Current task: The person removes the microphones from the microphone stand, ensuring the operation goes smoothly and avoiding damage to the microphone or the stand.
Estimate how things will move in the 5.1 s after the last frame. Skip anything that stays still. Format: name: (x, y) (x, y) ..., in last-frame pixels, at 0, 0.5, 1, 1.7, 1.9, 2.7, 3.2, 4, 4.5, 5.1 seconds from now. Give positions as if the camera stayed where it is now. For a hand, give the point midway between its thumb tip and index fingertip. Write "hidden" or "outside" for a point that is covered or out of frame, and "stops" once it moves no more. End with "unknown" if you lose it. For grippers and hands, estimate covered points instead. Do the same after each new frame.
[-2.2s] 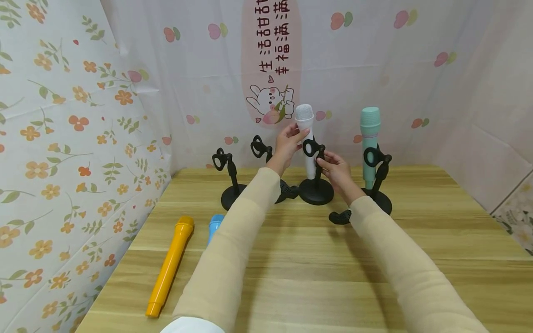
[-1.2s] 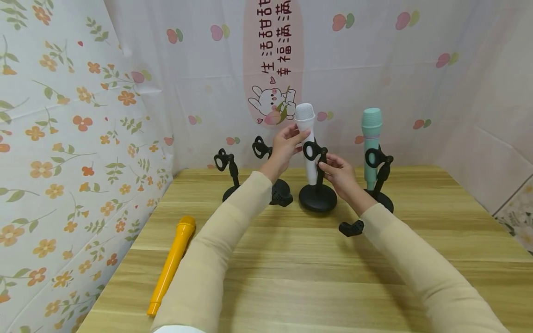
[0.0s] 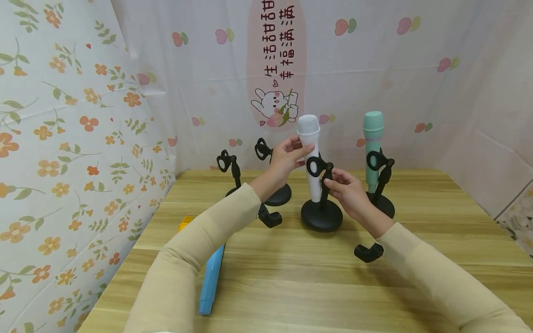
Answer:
white microphone: (311, 155) (313, 162) (313, 168) (311, 175) stops
black microphone stand: (324, 197) (325, 204) (324, 211) (324, 218) stops
left hand: (314, 141) (315, 148) (314, 154) (313, 162) (313, 163) (313, 167) stops
right hand: (330, 176) (331, 183) (331, 190) (330, 197) stops

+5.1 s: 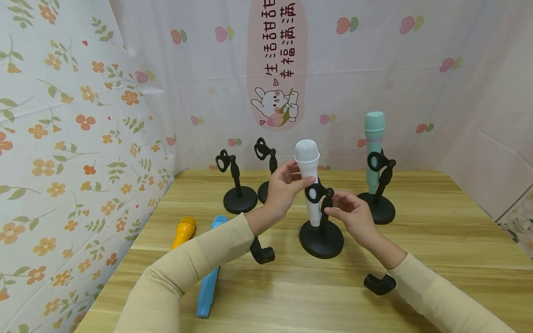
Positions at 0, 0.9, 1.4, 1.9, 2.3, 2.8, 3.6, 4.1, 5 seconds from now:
white microphone: (311, 180) (311, 178) (310, 175) (309, 172) (307, 169) (306, 168) (305, 166) (304, 164) (299, 162)
left hand: (313, 170) (312, 168) (311, 163) (310, 161) (306, 156) (305, 155) (303, 152) (301, 150) (295, 149)

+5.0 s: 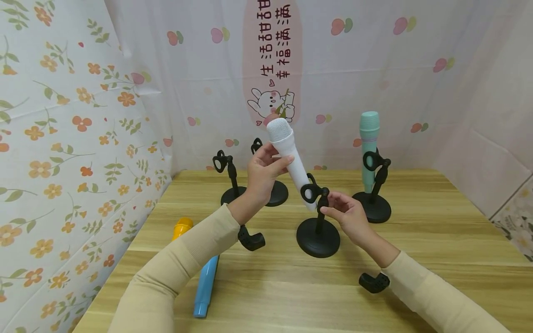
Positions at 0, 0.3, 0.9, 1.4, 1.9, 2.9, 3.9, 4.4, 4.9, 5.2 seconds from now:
white microphone: (295, 162) (292, 162) (288, 161) (286, 161) (273, 160) (275, 176) (272, 194) (269, 207) (266, 219) (265, 224)
black microphone stand: (321, 220) (320, 220) (321, 220) (321, 220) (321, 219) (321, 219) (320, 213) (320, 203) (318, 193) (317, 189)
left hand: (291, 149) (287, 149) (283, 149) (279, 149) (266, 144) (273, 157) (272, 172) (270, 184) (269, 194) (268, 200)
right hand: (326, 203) (326, 203) (326, 203) (326, 203) (326, 203) (327, 202) (327, 196) (327, 184) (325, 174) (323, 169)

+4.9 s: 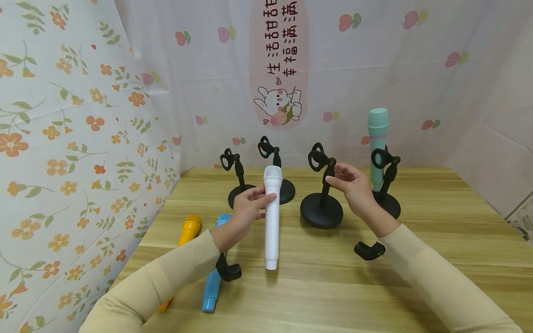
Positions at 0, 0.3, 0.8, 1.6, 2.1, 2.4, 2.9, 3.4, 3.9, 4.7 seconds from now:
white microphone: (272, 216) (271, 222) (268, 231) (264, 245) (263, 252) (261, 256) (259, 262) (259, 265) stops
black microphone stand: (325, 191) (324, 187) (323, 179) (322, 172) (319, 170) (319, 170) (318, 170) (316, 171) stops
left hand: (275, 193) (275, 198) (272, 205) (270, 217) (269, 224) (268, 228) (267, 236) (265, 240) stops
right hand: (332, 172) (330, 167) (328, 159) (327, 152) (324, 150) (324, 150) (322, 151) (319, 152) stops

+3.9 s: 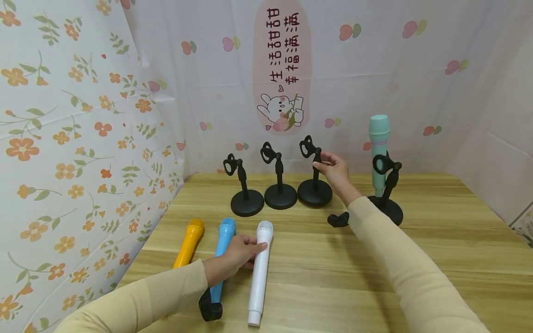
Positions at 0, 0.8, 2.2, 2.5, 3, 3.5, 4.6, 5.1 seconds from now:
left hand: (266, 245) (265, 246) (265, 246) (267, 246) (265, 244) (261, 238) (270, 219) (280, 206)
right hand: (319, 159) (318, 160) (319, 161) (319, 160) (320, 160) (322, 160) (332, 164) (338, 169)

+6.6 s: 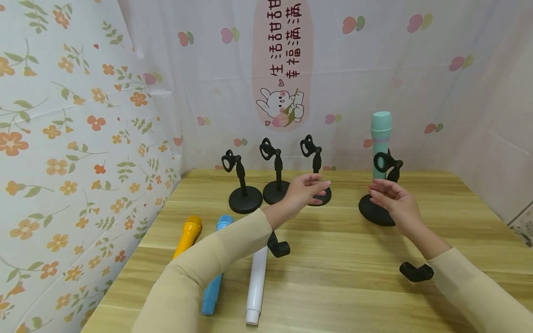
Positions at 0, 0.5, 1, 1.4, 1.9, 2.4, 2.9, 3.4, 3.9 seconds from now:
left hand: (331, 179) (346, 170) (364, 164) (372, 154) (381, 145) (385, 139) stops
right hand: (376, 187) (395, 188) (407, 185) (404, 182) (399, 178) (396, 175) stops

